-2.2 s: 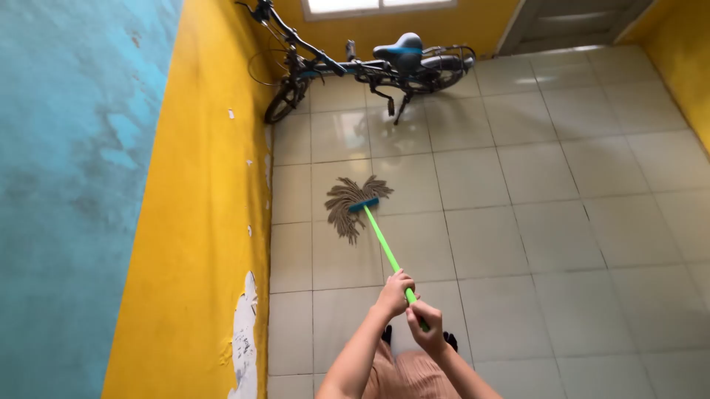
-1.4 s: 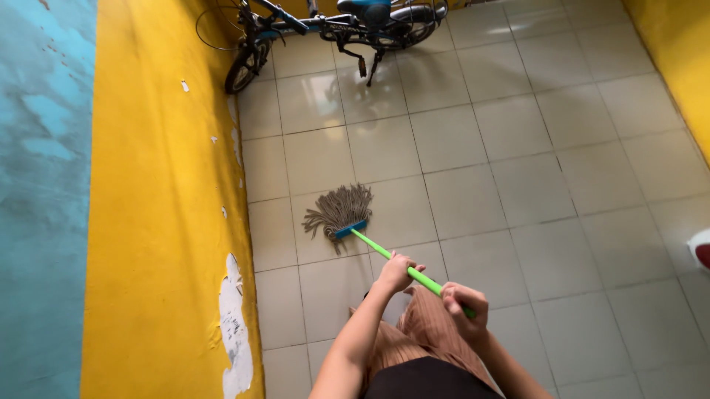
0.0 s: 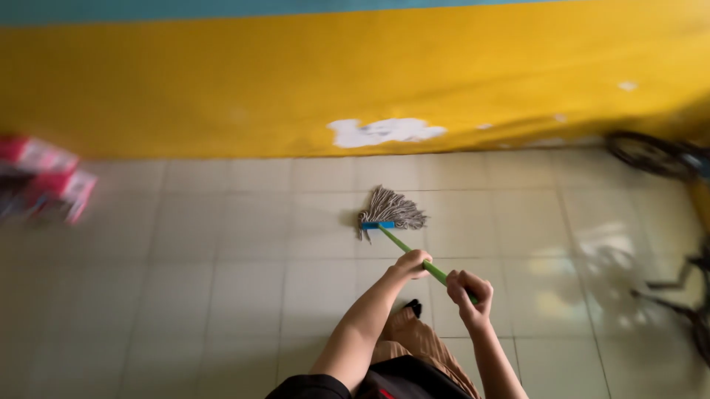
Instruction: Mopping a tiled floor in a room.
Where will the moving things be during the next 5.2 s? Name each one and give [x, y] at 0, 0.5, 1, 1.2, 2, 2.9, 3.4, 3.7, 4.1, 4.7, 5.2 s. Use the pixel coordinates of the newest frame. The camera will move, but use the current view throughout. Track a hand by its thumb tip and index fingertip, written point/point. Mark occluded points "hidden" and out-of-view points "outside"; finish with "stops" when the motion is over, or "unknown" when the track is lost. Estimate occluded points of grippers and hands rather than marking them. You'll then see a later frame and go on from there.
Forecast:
string mop with green handle: [388, 234] [253, 272] [184, 316] [170, 318] [72, 385] outside outside outside outside [65, 328] [60, 288]
left hand: [429, 269]/[424, 271] [325, 281]/[323, 285] [285, 314]/[282, 311] [280, 311]/[274, 305] [176, 321]/[175, 322] outside outside outside outside/[28, 398] [170, 345]/[172, 349] [158, 308]/[157, 314]
right hand: [455, 284]/[460, 296] [327, 305]/[331, 310] [282, 325]/[282, 332] [277, 312]/[277, 318] [130, 338]/[135, 340] outside outside outside outside [118, 373]/[118, 380] [117, 338]/[116, 344]

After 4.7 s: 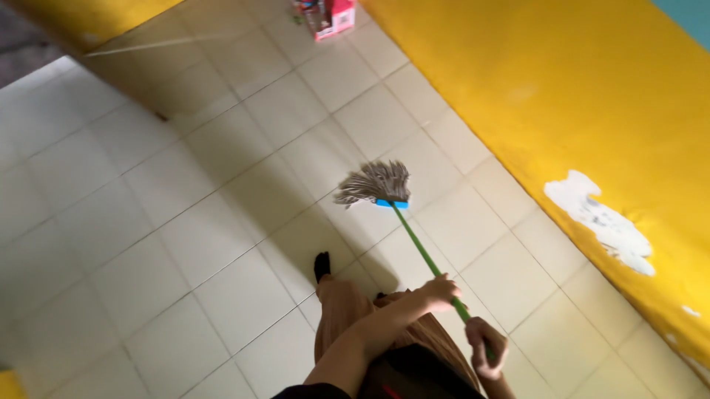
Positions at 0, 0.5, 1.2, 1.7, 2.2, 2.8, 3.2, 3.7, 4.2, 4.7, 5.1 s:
string mop with green handle: [399, 215] [410, 174] [403, 99] [471, 146] [568, 240] [505, 192] [424, 123] [366, 111] [415, 137] [450, 192] [436, 182]
left hand: [469, 314]/[455, 311] [455, 259]/[443, 258] [408, 172]/[407, 170] [489, 226]/[484, 226] [543, 314]/[540, 307] [509, 268]/[509, 269] [447, 194]/[442, 194] [410, 175]/[401, 172] [467, 200]/[454, 202] [522, 285]/[513, 283] [504, 271]/[497, 273]
right hand: [477, 330]/[472, 334] [458, 279]/[454, 283] [401, 180]/[403, 183] [496, 247]/[496, 251] [585, 338]/[584, 341] [579, 292]/[568, 289] [481, 195]/[477, 191] [430, 173]/[432, 168] [490, 209]/[496, 197] [563, 302]/[568, 294] [531, 291]/[537, 280]

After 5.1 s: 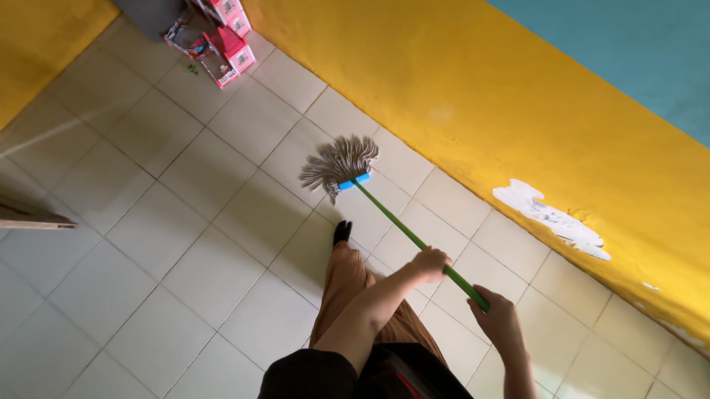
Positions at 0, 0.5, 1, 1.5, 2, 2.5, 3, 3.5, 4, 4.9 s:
string mop with green handle: [364, 191] [299, 150] [249, 123] [282, 149] [382, 230] [373, 221] [394, 220] [503, 280] [504, 269] [449, 201]
left hand: [448, 274]/[442, 277] [376, 219]/[377, 221] [320, 182]/[320, 183] [374, 212]/[367, 213] [482, 318]/[482, 315] [437, 287]/[438, 289] [456, 281]/[455, 281] [620, 388]/[609, 385] [586, 370]/[581, 368] [499, 253]/[489, 256]
right hand: [469, 300]/[476, 286] [387, 240]/[392, 230] [320, 194]/[323, 186] [379, 232]/[379, 220] [518, 352]/[519, 333] [463, 321]/[460, 316] [489, 326]/[485, 309] outside outside/[644, 397] [541, 281]/[534, 279]

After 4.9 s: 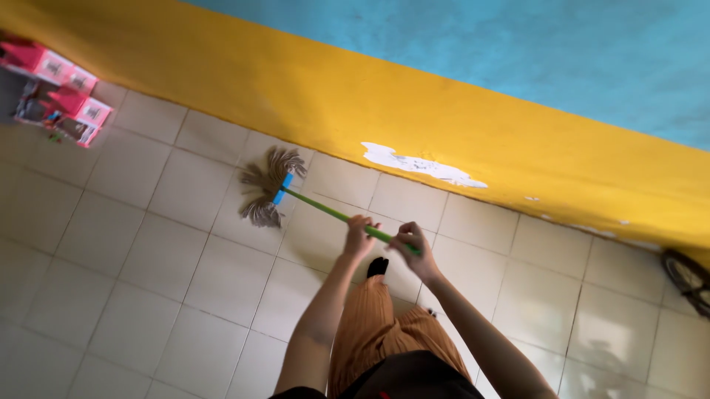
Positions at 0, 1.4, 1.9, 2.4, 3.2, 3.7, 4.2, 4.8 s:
string mop with green handle: [295, 194] [496, 270] [365, 277] [308, 260] [594, 335] [601, 354] [454, 331] [546, 328]
left hand: [381, 225]/[373, 231] [560, 325]/[556, 326] [432, 299]/[425, 300] [378, 293]/[376, 293] outside/[665, 397] outside [508, 352]/[495, 354] outside/[639, 398]
right hand: [392, 243]/[389, 242] [662, 366]/[648, 375] [475, 345]/[465, 344] [401, 335]/[396, 340] outside outside outside outside

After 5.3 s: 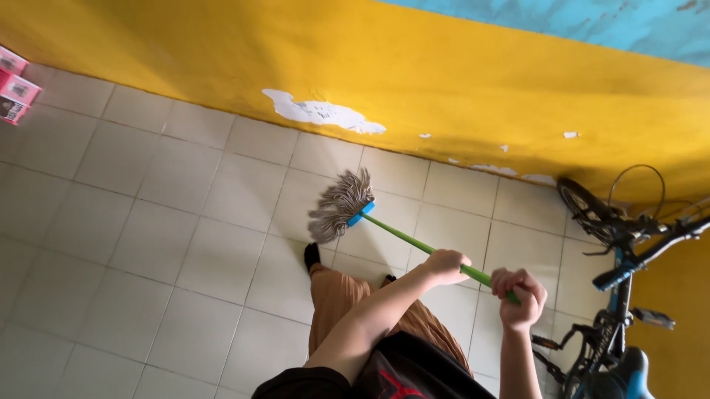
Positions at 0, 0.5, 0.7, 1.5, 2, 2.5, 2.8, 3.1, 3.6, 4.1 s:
string mop with green handle: [373, 219] [305, 169] [272, 154] [245, 141] [435, 181] [460, 220] [396, 199] [303, 179] [194, 180] [218, 209]
left hand: [468, 275]/[459, 279] [404, 208]/[397, 215] [366, 189]/[362, 198] [328, 180]/[326, 180] [492, 257]/[491, 254] [482, 279]/[481, 277] [425, 244]/[425, 241] [350, 217]/[344, 215] [263, 214]/[258, 217] [306, 232]/[301, 235]
right hand: [516, 293]/[511, 291] [431, 214]/[426, 212] [381, 194]/[376, 193] [323, 193]/[316, 197] [502, 270]/[489, 270] [498, 290]/[494, 288] [432, 250]/[427, 251] [324, 230]/[323, 230] [239, 238]/[235, 237] [281, 260]/[275, 254]

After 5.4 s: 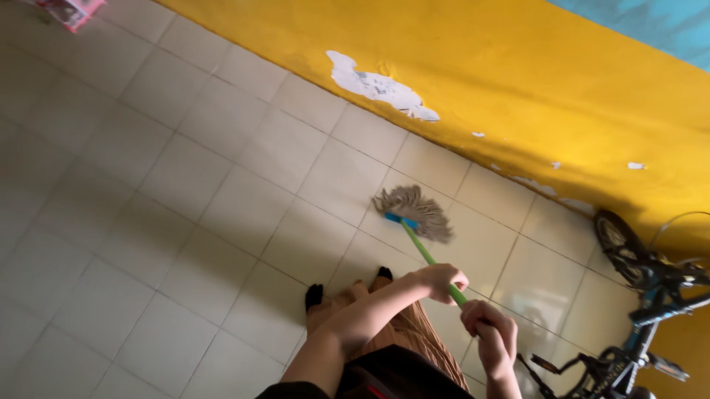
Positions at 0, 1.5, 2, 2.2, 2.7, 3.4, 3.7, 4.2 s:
string mop with green handle: [410, 233] [301, 276] [427, 392] outside [470, 378] [567, 260] [591, 243] [524, 329]
left hand: [456, 302]/[451, 298] [362, 350]/[360, 346] outside outside outside [497, 306]/[496, 300] [499, 278]/[505, 271] [412, 375]/[418, 365]
right hand: [480, 328]/[473, 329] outside outside outside outside [501, 309]/[505, 311] [508, 275]/[513, 277] [414, 397]/outside

